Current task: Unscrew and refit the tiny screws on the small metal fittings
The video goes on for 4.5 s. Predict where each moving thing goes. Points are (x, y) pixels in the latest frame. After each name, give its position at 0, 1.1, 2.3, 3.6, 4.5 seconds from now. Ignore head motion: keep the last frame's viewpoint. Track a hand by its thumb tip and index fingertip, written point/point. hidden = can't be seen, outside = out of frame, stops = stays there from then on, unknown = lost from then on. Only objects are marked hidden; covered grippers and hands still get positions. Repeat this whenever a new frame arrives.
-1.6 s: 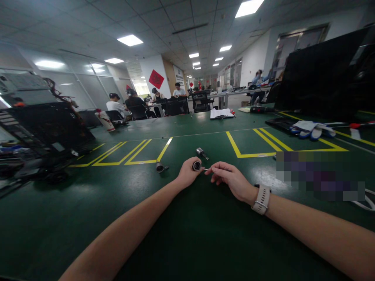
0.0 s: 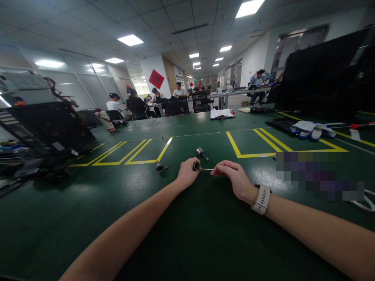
right hand: (217, 165)/(214, 171) (218, 166)/(216, 171) (221, 163)/(218, 169) (211, 174)/(207, 176) (213, 170)/(209, 172)

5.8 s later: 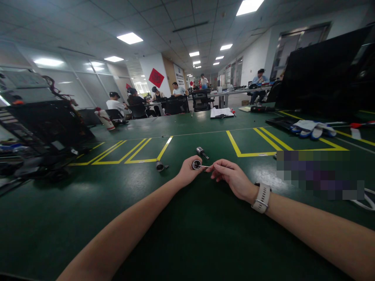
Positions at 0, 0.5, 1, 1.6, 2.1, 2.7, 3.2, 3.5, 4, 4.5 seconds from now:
round metal fitting: (196, 164) (195, 165) (196, 164) (198, 165) (198, 165) (198, 166) (198, 165) (201, 164) (200, 165) (202, 170)
small purple-handled screwdriver: (212, 167) (211, 167) (212, 168) (214, 167) (217, 170) (217, 168) (216, 168) (216, 167) (217, 169) (222, 173)
right hand: (215, 166)/(211, 169) (214, 167)/(212, 169) (214, 166)/(212, 169) (214, 166)/(211, 169) (211, 171)/(207, 171) (214, 167)/(211, 170) (216, 165)/(213, 169) (214, 166)/(212, 169) (217, 165)/(214, 169) (213, 173)/(212, 177)

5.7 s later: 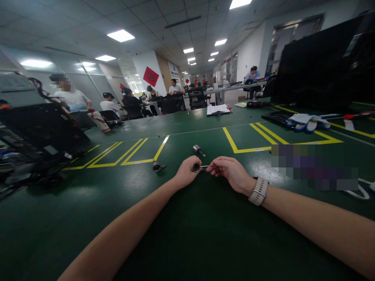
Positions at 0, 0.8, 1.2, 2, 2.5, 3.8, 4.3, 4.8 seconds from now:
round metal fitting: (196, 167) (197, 167) (198, 168) (197, 166) (195, 163) (179, 144) (184, 144) (191, 155)
small purple-handled screwdriver: (212, 166) (212, 166) (215, 167) (219, 162) (217, 160) (204, 165) (213, 153) (220, 150)
left hand: (201, 168)/(199, 169) (197, 167)/(200, 169) (195, 167)/(200, 169) (197, 166)/(198, 166) (198, 164)/(196, 165) (185, 142)/(183, 143) (190, 144)/(187, 142) (197, 158)/(194, 151)
right hand: (214, 162)/(212, 167) (214, 162)/(213, 166) (214, 163)/(213, 168) (215, 160)/(215, 163) (212, 162)/(210, 161) (205, 168)/(197, 169) (207, 155)/(202, 152) (213, 147)/(214, 154)

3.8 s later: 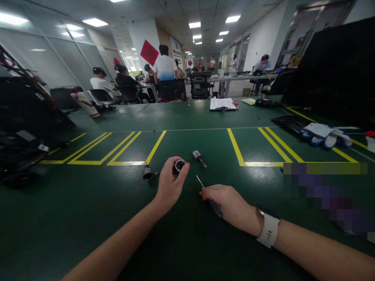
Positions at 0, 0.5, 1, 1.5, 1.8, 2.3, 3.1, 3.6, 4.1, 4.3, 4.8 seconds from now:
round metal fitting: (179, 166) (185, 168) (192, 181) (197, 184) (198, 185) (202, 196) (202, 198) (201, 200) (201, 200) (200, 197) (200, 197)
small purple-handled screwdriver: (210, 197) (224, 186) (235, 186) (235, 189) (235, 191) (238, 196) (232, 222) (229, 229) (234, 224) (238, 199) (233, 199)
left hand: (186, 165)/(184, 164) (194, 171)/(189, 164) (201, 187)/(197, 174) (199, 191)/(199, 176) (200, 193)/(201, 177) (204, 203)/(205, 187) (206, 203)/(206, 190) (202, 203)/(206, 192) (202, 202)/(205, 192) (202, 200)/(204, 189) (202, 201)/(204, 188)
right hand: (210, 202)/(200, 203) (215, 189)/(209, 181) (225, 177)/(225, 188) (223, 181)/(223, 195) (220, 183)/(220, 197) (219, 187)/(224, 205) (214, 212)/(212, 218) (213, 218)/(210, 223) (217, 211)/(215, 218) (220, 191)/(221, 202) (218, 193)/(220, 204)

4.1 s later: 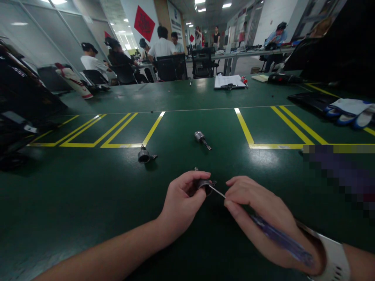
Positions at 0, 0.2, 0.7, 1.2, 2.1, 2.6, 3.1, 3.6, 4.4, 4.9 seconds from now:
round metal fitting: (205, 187) (203, 182) (204, 183) (206, 178) (207, 188) (204, 173) (205, 174) (209, 182) (208, 187) (201, 175)
small purple-handled screwdriver: (257, 221) (258, 186) (249, 186) (272, 203) (252, 224) (252, 187) (252, 196) (255, 212) (250, 222) (256, 211)
left hand: (207, 189)/(211, 177) (207, 186)/(209, 172) (207, 187)/(209, 172) (209, 183)/(206, 170) (207, 188)/(214, 178) (207, 182)/(201, 164) (208, 181)/(205, 165) (207, 187)/(212, 170) (204, 185)/(215, 176) (204, 183)/(207, 161)
right hand: (230, 202)/(226, 211) (232, 175)/(233, 189) (227, 178)/(231, 191) (240, 185)/(240, 200) (226, 207)/(222, 216) (227, 178)/(230, 192) (228, 184)/(235, 203) (228, 199)/(225, 206) (224, 207)/(219, 213) (231, 200)/(234, 204)

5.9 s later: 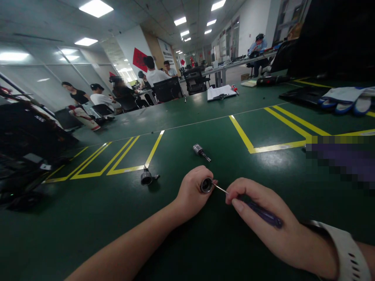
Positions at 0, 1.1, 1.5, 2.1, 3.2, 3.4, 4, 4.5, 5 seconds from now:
small purple-handled screwdriver: (248, 204) (249, 191) (247, 199) (248, 189) (247, 192) (246, 189) (248, 192) (250, 190) (252, 191)
left hand: (215, 181)/(210, 187) (209, 188)/(213, 191) (209, 186)/(211, 190) (211, 187)/(213, 190) (209, 186)/(212, 189) (211, 186)/(213, 189) (210, 185)/(212, 189) stops
right hand: (235, 200)/(229, 206) (235, 190)/(233, 201) (232, 196)/(229, 206) (235, 186)/(232, 196) (236, 190)/(234, 202) (237, 184)/(235, 194) (235, 188)/(233, 198) (239, 187)/(239, 197) (240, 185)/(241, 196)

